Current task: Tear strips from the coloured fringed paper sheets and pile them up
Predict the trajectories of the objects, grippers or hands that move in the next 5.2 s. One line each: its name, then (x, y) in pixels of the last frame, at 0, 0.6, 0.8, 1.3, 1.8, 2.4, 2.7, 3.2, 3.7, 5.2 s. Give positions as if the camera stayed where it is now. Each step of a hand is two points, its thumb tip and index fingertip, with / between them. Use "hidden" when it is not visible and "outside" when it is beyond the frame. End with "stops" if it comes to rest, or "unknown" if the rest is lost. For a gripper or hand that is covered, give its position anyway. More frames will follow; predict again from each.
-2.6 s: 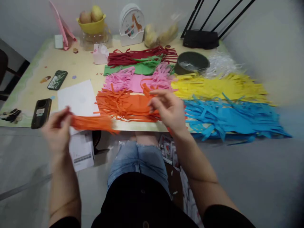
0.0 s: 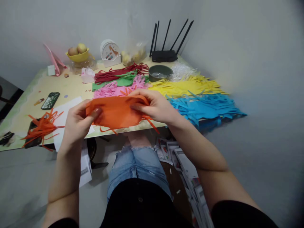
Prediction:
orange fringed paper sheet: (115, 112) (118, 114) (120, 112) (122, 112) (122, 111) (120, 113) (121, 114) (121, 116) (122, 115) (125, 118)
left hand: (100, 110)/(100, 109) (105, 116)/(107, 117) (108, 117)/(109, 118) (117, 116)/(109, 121) (108, 113)/(106, 111) (110, 117)/(105, 119) (113, 118)/(109, 117) (111, 116)/(112, 117) (116, 119)/(113, 115) (120, 124)/(126, 122)
right hand: (131, 106)/(127, 103) (141, 115)/(130, 110) (131, 112)/(130, 109) (131, 113)/(141, 113) (136, 109)/(133, 107) (133, 114)/(131, 112) (134, 113)/(133, 112) (134, 114)/(128, 113) (132, 114)/(129, 113) (133, 124)/(125, 118)

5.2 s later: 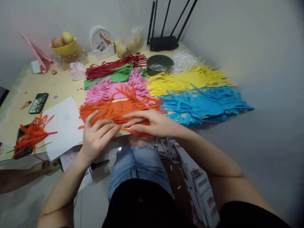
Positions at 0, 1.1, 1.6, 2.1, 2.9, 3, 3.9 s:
orange fringed paper sheet: (121, 126) (128, 113) (124, 122) (108, 127) (109, 139) (110, 140) (106, 155)
left hand: (115, 132)/(122, 131) (113, 112)/(120, 118) (123, 110)/(129, 118) (101, 116)/(104, 118) (107, 129)/(109, 129) (109, 130)/(110, 129) (105, 140)/(109, 140)
right hand: (129, 135)/(120, 127) (153, 52)/(150, 54) (153, 71)/(156, 70) unknown

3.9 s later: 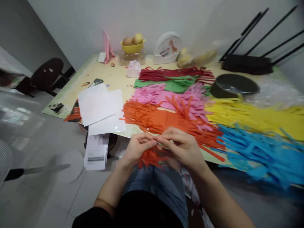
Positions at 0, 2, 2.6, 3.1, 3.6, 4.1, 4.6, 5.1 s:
orange fringed paper sheet: (151, 155) hidden (130, 137) (98, 134) (110, 124) (86, 109) hidden hidden
white paper sheet: (94, 104) (131, 114) (115, 94) (79, 28) (115, 75) stops
blue fringed paper sheet: (268, 155) (268, 155) (268, 155) (268, 155) (268, 155) (268, 155) (268, 155) outside
left hand: (158, 142)/(155, 142) (110, 137)/(125, 131) (85, 101)/(89, 98) (84, 54)/(87, 58) (112, 110)/(116, 111) (95, 112)/(94, 108) (174, 135)/(176, 130) outside
right hand: (157, 139)/(154, 141) (139, 128)/(134, 123) (119, 124)/(118, 126) (94, 123)/(93, 125) (110, 111)/(109, 113) (129, 133)/(126, 126) outside outside

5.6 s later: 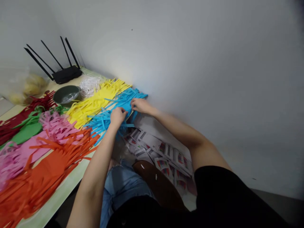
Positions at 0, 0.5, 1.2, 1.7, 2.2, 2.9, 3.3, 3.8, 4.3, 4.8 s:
blue fringed paper sheet: (123, 108) (114, 107) outside outside outside outside outside outside outside outside
left hand: (126, 112)/(126, 113) (107, 103)/(109, 104) outside outside outside outside outside outside outside outside
right hand: (133, 109)/(131, 110) (123, 114)/(117, 110) (52, 175)/(40, 161) (2, 226)/outside (10, 227)/(19, 218) (52, 211)/(43, 220) (51, 222)/(57, 210) (38, 227)/(44, 218) outside/(46, 224) (46, 224)/(47, 219)

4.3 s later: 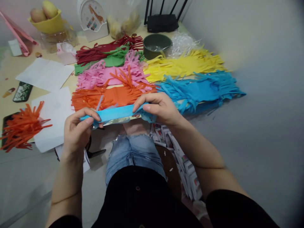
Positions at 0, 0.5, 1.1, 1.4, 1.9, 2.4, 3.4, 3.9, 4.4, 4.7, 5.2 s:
blue fringed paper sheet: (117, 113) (119, 115) (118, 117) (119, 115) (118, 117) (119, 123) (116, 106) (118, 102) (119, 99) (118, 102) (116, 105)
left hand: (98, 118)/(99, 122) (106, 120)/(104, 118) (104, 122)/(102, 129) (108, 122)/(107, 118) (106, 122)/(106, 119) (110, 130)/(114, 124) (106, 106)/(110, 102) unknown
right hand: (135, 109)/(134, 113) (134, 112)/(133, 111) (132, 115)/(131, 116) (134, 114)/(129, 110) (132, 117)/(128, 116) (136, 126)/(130, 128) (110, 101)/(107, 104) (143, 28)/(142, 34) (143, 47)/(146, 44) (148, 40)/(149, 39) (152, 40)/(151, 39)

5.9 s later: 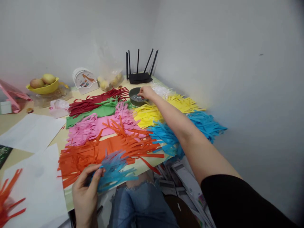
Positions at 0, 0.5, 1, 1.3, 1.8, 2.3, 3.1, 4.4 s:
blue fringed paper sheet: (114, 171) (114, 169) (114, 169) (112, 168) (99, 182) (97, 200) (112, 227) hidden
left hand: (101, 168)/(99, 168) (101, 168)/(98, 167) (101, 167)/(98, 166) (98, 163)/(96, 162) (101, 172)/(99, 172) (102, 187)/(102, 187) (106, 212)/(109, 205) unknown
right hand: (138, 95)/(140, 96) (139, 96)/(139, 97) (139, 96)/(139, 97) (135, 94)/(134, 94) (101, 179)/(104, 170) (102, 197)/(104, 183) (104, 211)/(106, 209) (211, 135)/(202, 131)

